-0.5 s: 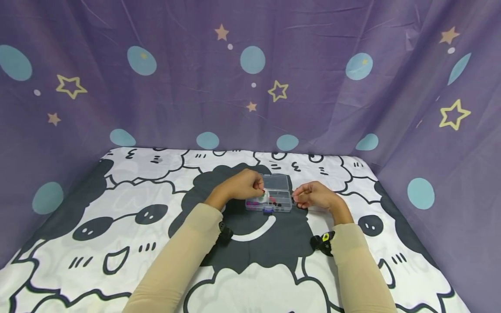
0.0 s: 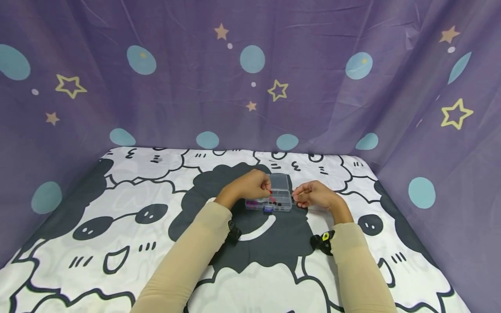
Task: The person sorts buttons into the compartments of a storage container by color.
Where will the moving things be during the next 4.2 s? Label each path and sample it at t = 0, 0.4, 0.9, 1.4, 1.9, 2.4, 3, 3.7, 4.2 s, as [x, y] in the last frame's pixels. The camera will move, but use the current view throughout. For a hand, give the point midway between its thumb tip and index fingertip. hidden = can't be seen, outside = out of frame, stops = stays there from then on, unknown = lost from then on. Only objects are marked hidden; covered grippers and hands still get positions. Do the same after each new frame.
left hand: [262, 193] [262, 191] [254, 190] [233, 192] [213, 196] [197, 208] [197, 212] stops

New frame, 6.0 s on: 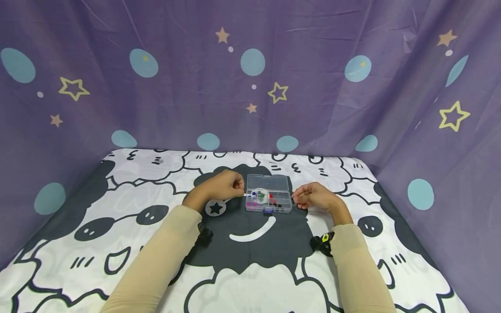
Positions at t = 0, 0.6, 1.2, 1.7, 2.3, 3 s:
left hand: [236, 192] [251, 192] [259, 192] [262, 193] [258, 192] [235, 192]

